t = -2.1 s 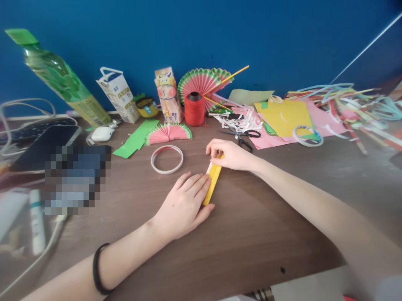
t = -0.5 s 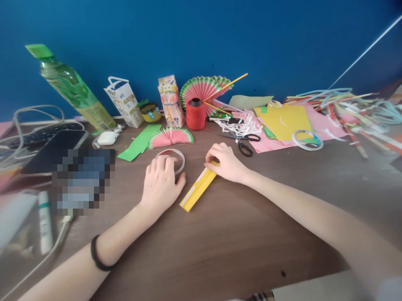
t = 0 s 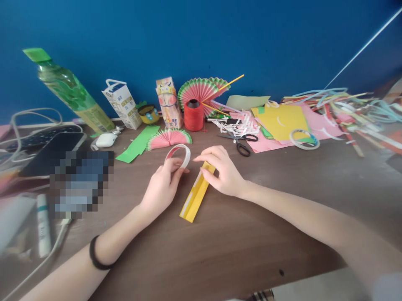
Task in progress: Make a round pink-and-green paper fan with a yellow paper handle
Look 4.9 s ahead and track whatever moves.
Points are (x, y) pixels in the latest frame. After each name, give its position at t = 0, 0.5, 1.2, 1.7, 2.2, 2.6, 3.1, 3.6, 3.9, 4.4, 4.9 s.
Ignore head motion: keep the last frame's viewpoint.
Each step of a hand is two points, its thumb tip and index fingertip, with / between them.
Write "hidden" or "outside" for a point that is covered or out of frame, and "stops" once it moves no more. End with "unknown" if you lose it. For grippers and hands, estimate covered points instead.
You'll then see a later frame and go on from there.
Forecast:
white tape roll with red core: (178, 157) (176, 160) (182, 166) (183, 166) (185, 167) (185, 164) (170, 164) stops
left hand: (181, 169)/(183, 165) (187, 174)/(189, 154) (188, 176)/(196, 172) (189, 176)/(196, 175) (191, 175)/(200, 170) (184, 170)/(193, 164) (187, 175)/(192, 168) (200, 191)/(210, 184) stops
right hand: (203, 168)/(195, 163) (201, 174)/(184, 161) (197, 174)/(198, 178) (199, 173)/(197, 180) (201, 173)/(198, 179) (204, 168)/(202, 172) (209, 159)/(212, 159) (206, 166)/(210, 166) stops

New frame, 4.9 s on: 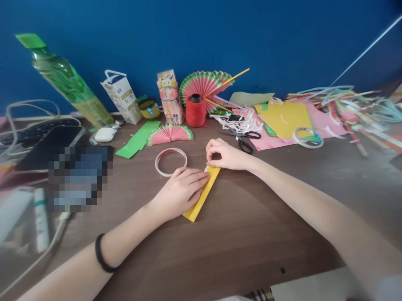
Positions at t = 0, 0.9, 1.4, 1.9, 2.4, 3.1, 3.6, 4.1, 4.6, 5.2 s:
folded yellow paper strip: (203, 192) (204, 192) (204, 192) (204, 193) (204, 190) (189, 201) (187, 199) (188, 202) (188, 203) (187, 200)
left hand: (201, 188)/(213, 181) (201, 188)/(211, 182) (200, 186)/(211, 180) (198, 186)/(209, 179) (186, 177)/(200, 167) (197, 177)/(197, 179) (195, 174)/(200, 170) (194, 176)/(201, 174) (194, 176)/(202, 175) (195, 175)/(202, 170)
right hand: (207, 164)/(212, 164) (207, 161)/(206, 156) (205, 164)/(203, 155) (206, 162)/(206, 161) (206, 163)/(210, 161) (200, 166)/(200, 163) (200, 167)/(195, 168) stops

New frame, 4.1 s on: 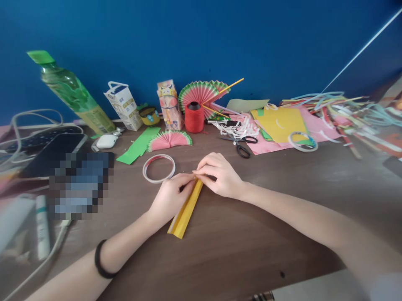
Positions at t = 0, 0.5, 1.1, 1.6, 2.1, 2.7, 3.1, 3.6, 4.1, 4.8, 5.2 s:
folded yellow paper strip: (188, 207) (188, 207) (187, 204) (187, 200) (188, 197) (188, 198) (187, 198) (187, 197) (188, 199) (197, 181) (197, 179)
left hand: (193, 181)/(201, 178) (194, 181)/(201, 179) (194, 180)/(201, 175) (193, 178)/(197, 175) (191, 176)/(192, 185) (192, 177)/(192, 189) (192, 177)/(192, 189) (191, 176)/(192, 189) (193, 177)/(196, 189) (195, 179)/(200, 185) (192, 177)/(197, 186)
right hand: (197, 174)/(195, 178) (199, 174)/(196, 178) (198, 173)/(196, 175) (215, 147)/(212, 151) (252, 127)/(248, 126) (251, 130)/(246, 128) (251, 131)/(247, 125) (249, 129)/(244, 123) (199, 163)/(195, 166) (205, 161)/(206, 162) (206, 157)/(205, 157)

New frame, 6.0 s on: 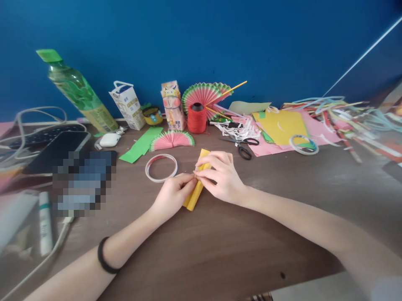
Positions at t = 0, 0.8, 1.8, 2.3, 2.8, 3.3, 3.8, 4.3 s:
folded yellow paper strip: (197, 183) (197, 183) (197, 183) (198, 182) (200, 179) (201, 179) (200, 176) (200, 185)
right hand: (198, 174)/(197, 178) (199, 175)/(197, 180) (199, 175)/(198, 179) (201, 170)/(201, 176) (233, 131)/(232, 135) (252, 125)/(251, 129) (233, 132)/(227, 130) (203, 175)/(199, 177)

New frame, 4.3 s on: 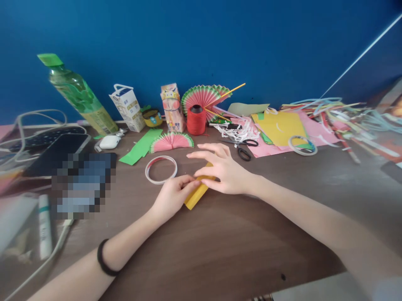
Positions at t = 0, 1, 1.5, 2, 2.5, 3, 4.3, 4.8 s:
folded yellow paper strip: (200, 186) (206, 187) (211, 191) (213, 193) (215, 195) (213, 197) (209, 176) (207, 175)
white tape backing strip: hidden hidden hidden hidden hidden hidden (172, 160) (191, 172)
left hand: (200, 181)/(199, 189) (198, 183)/(199, 185) (195, 182)/(196, 182) (195, 183)/(198, 186) (198, 186)/(199, 189) (197, 187)/(199, 190) (170, 163)/(168, 167) (189, 175)/(189, 180)
right hand: (202, 177)/(198, 178) (205, 184)/(209, 184) (206, 185)/(205, 190) (207, 184)/(202, 189) (208, 186)/(204, 193) (206, 187)/(202, 193) (212, 174)/(209, 171) (205, 173)/(187, 166)

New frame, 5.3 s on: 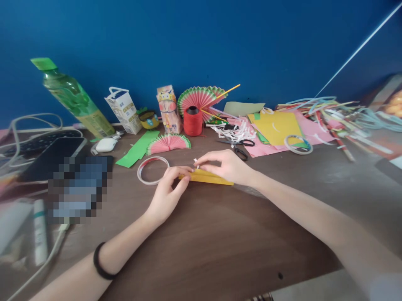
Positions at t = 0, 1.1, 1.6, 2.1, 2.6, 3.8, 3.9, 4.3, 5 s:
folded yellow paper strip: (206, 176) (199, 173) stops
left hand: (188, 176)/(189, 181) (184, 179)/(187, 177) (185, 180)/(186, 180) (184, 180)/(184, 181) (187, 180)/(186, 183) (190, 186)/(190, 191) (191, 185)/(190, 191) (189, 187)/(189, 191) (191, 184)/(188, 189)
right hand: (202, 166)/(194, 166) (211, 166)/(206, 171) (211, 178)/(210, 177) (211, 175)/(211, 174) (209, 175)/(211, 175) (213, 181)/(217, 182) (213, 181)/(217, 182) stops

